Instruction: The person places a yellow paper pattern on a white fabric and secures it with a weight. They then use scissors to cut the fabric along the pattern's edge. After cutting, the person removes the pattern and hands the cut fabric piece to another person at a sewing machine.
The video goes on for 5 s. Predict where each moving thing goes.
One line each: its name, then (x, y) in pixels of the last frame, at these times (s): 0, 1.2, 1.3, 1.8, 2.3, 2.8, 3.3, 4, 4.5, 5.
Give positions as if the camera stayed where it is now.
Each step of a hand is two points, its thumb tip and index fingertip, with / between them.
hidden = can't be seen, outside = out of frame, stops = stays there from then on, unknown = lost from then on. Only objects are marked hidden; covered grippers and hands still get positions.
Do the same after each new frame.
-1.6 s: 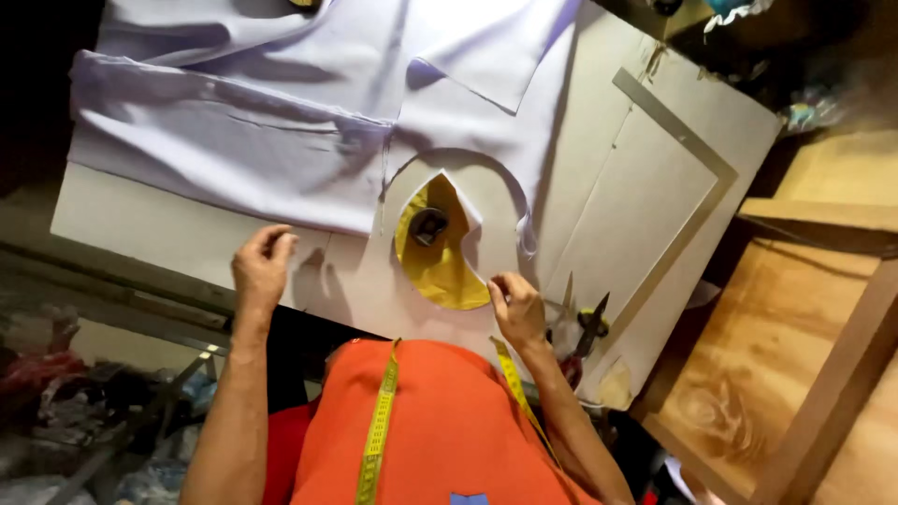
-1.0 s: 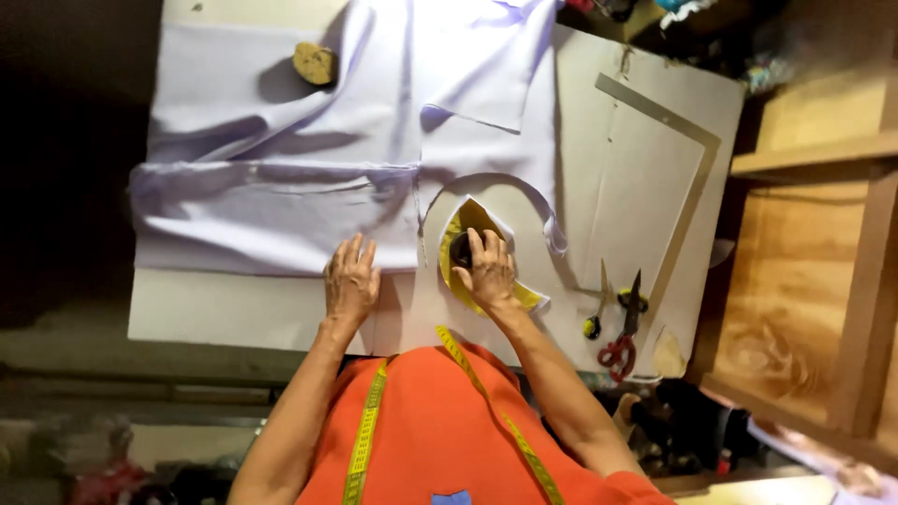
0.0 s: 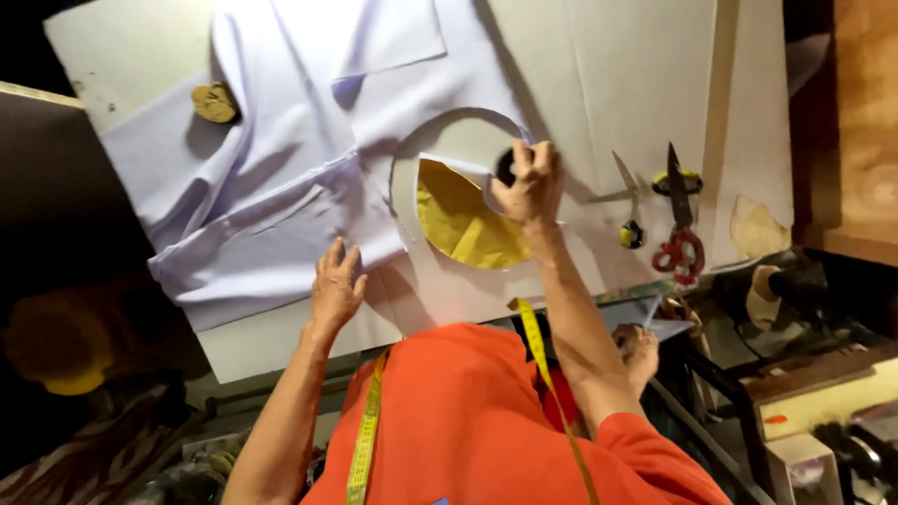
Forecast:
yellow paper pattern: (460, 224) (460, 224) (460, 216) (474, 215) (518, 183) (646, 154) (608, 162) (457, 236) (435, 304) (427, 316)
left hand: (364, 279)/(356, 250) (318, 262)/(314, 238) (272, 250)/(261, 228) (244, 250)/(210, 221) (288, 246)/(255, 212) (362, 248)/(344, 214) (318, 260)/(296, 235) (282, 290)/(270, 270) (130, 312)/(120, 303) (108, 206)/(85, 193)
right hand: (498, 183)/(514, 143) (449, 195)/(448, 189) (439, 199)/(443, 179) (452, 197)/(456, 174) (503, 199)/(503, 191) (646, 202)/(664, 199) (600, 209)/(619, 201) (368, 282)/(370, 266) (360, 298)/(357, 270) (274, 258)/(270, 219)

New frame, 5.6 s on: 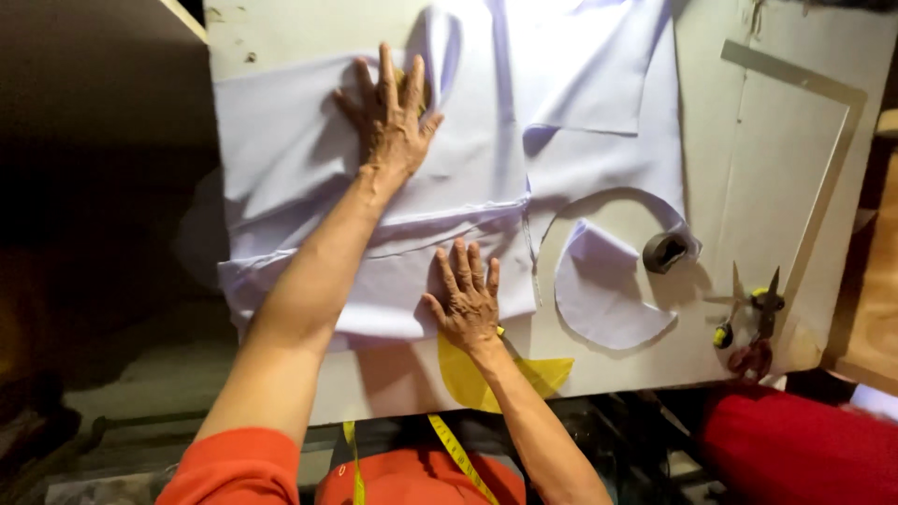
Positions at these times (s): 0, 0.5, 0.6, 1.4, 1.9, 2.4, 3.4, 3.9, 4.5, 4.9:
large white fabric: (449, 175) (453, 179) (457, 178) (438, 158) (487, 152) (493, 158) (475, 154) (468, 156) (475, 165) (476, 174)
round tan weight: (400, 93) (432, 67) (443, 63) (434, 72) stops
left hand: (441, 117)/(420, 61) (460, 95)/(448, 32) (471, 93)/(461, 33) (587, 97)/(585, 31) (655, 118)/(670, 65) (410, 84)/(417, 59) (341, 239)/(322, 208) (196, 253)/(206, 241) (226, 200)/(191, 212) (321, 232)/(325, 218)
right hand: (424, 295)/(440, 252) (446, 282)/(466, 241) (453, 281)/(472, 240) (463, 282)/(474, 241) (480, 276)/(492, 243) (472, 276)/(495, 236) (460, 278)/(481, 235) stops

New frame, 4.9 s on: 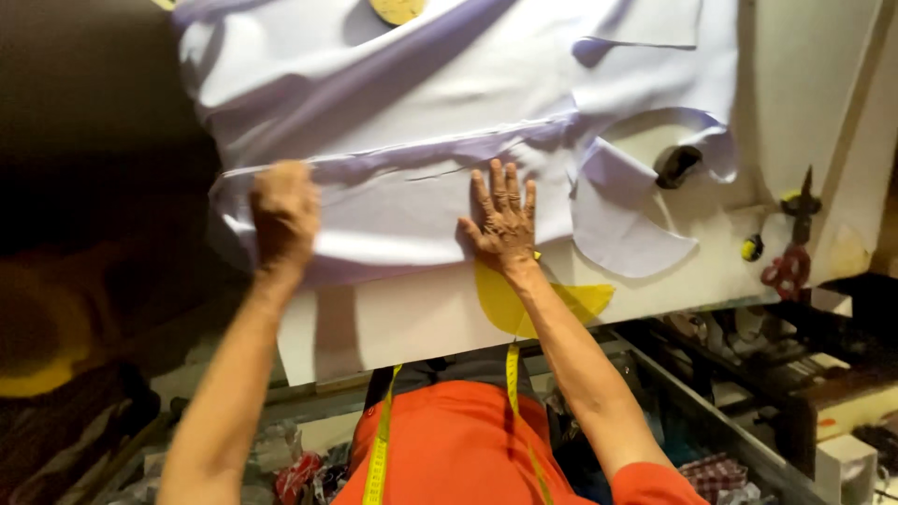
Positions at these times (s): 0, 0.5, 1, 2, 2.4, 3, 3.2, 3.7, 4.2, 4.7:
yellow paper pattern: (516, 306) (516, 306) (516, 306) (516, 306) (516, 306) (516, 306) (516, 306) (516, 306) (513, 305) (541, 238)
left hand: (308, 185)/(309, 170) (413, 195)/(393, 154) (402, 198)/(384, 158) (248, 250)/(223, 266) (258, 247)/(260, 253) (236, 302)/(238, 304) (243, 277)/(216, 260) (408, 228)/(368, 190) (411, 231)/(369, 191) (497, 304)/(486, 260)
right hand: (458, 216)/(474, 171) (461, 215)/(478, 170) (477, 188)/(500, 145) (487, 183)/(509, 138) (485, 182)/(508, 138) (485, 184)/(507, 139) (485, 184)/(508, 140) (532, 191)/(542, 155) (520, 271)/(523, 271) (577, 243)/(577, 247)

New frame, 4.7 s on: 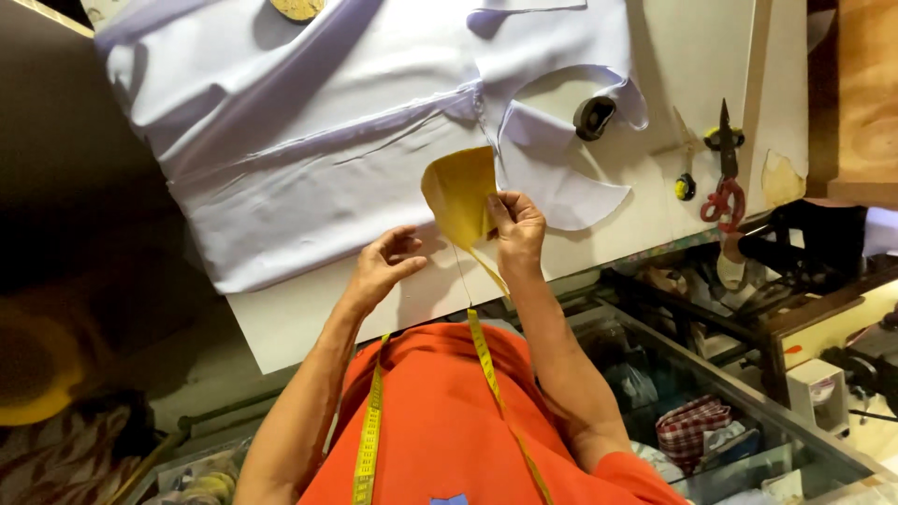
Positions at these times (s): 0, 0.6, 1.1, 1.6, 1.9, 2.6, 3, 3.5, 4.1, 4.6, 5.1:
yellow paper pattern: (463, 199) (476, 212) (424, 166) (436, 163) (436, 162) (443, 163) (443, 162) (439, 162) (438, 163) (424, 164) (431, 159)
left hand: (428, 266)/(416, 228) (463, 246)/(463, 227) (387, 159)/(392, 143) (404, 153)/(407, 139) (403, 151)/(403, 140) (406, 149)/(409, 140) (407, 149)/(409, 141) (405, 148)/(410, 138) (417, 159)/(429, 135) (457, 197)/(448, 143) (465, 210)/(450, 140)
right hand: (490, 197)/(492, 201) (514, 201)/(511, 207) (456, 214)/(455, 220) (438, 240)/(463, 196) (446, 237)/(473, 195) (445, 236)/(475, 194) (447, 234)/(477, 193) (452, 236)/(469, 196) (449, 238)/(461, 200) (452, 241)/(460, 200) (456, 247)/(475, 208)

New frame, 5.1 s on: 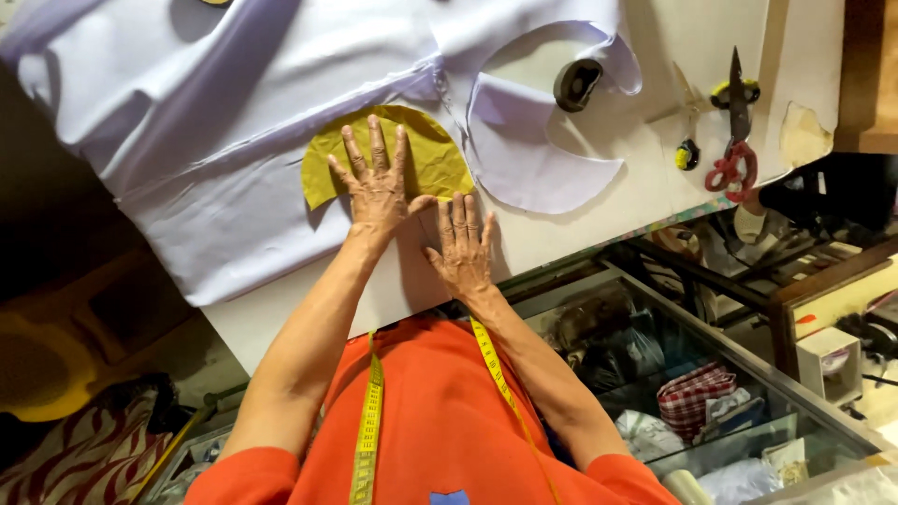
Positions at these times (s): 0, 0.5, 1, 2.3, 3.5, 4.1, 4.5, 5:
black weight: (577, 84) (577, 84) (580, 85) (424, 165) stops
curved white cut fabric piece: (526, 157) (526, 157) (526, 157) (518, 163) outside stops
left hand: (430, 203)/(404, 129) (435, 205)/(405, 131) (433, 208)/(403, 133) (424, 209)/(384, 130) (426, 207)/(393, 141) (453, 223)/(458, 195) (467, 231)/(464, 198) (432, 272)/(429, 243)
right hand: (423, 244)/(439, 203) (472, 210)/(482, 185) (553, 93)/(602, 67) (511, 124)/(528, 83) (684, 180)/(703, 157) (683, 168)/(699, 149) (690, 160)/(709, 145) (736, 167)/(756, 158)

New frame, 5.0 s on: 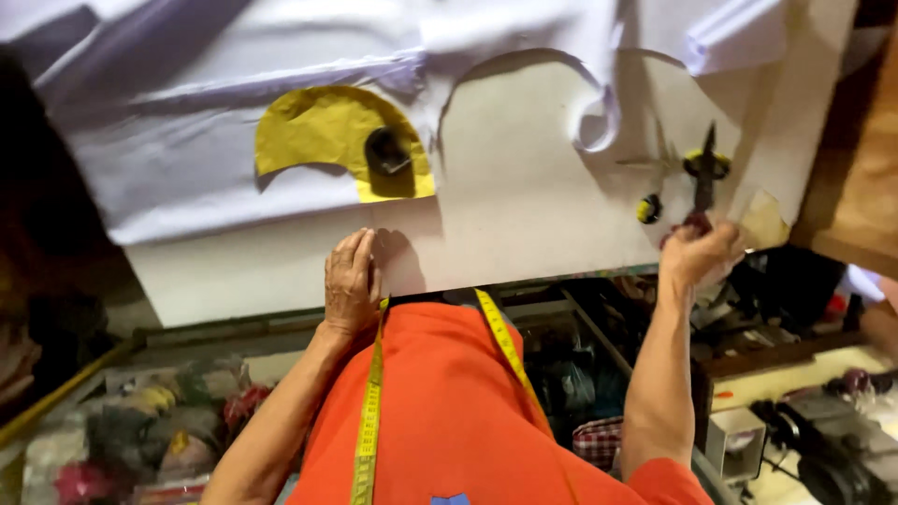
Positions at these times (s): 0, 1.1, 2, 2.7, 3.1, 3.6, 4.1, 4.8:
red-handled scissors: (700, 208) (630, 261) (512, 218) (479, 197) (479, 197) (479, 197) (479, 197) (514, 233)
left hand: (370, 263)/(371, 233) (368, 231)/(365, 200) (341, 206)/(351, 210) (365, 201)/(369, 207) (361, 200)/(368, 207) (363, 201)/(369, 208) (347, 194)/(339, 203) (407, 156)/(403, 125)
right hand: (693, 234)/(712, 230) (600, 273)/(616, 279) (510, 254)/(525, 248) (385, 187)/(372, 127) (388, 178)/(370, 124) (392, 180)/(375, 125) (434, 184)/(444, 160) (503, 267)/(518, 251)

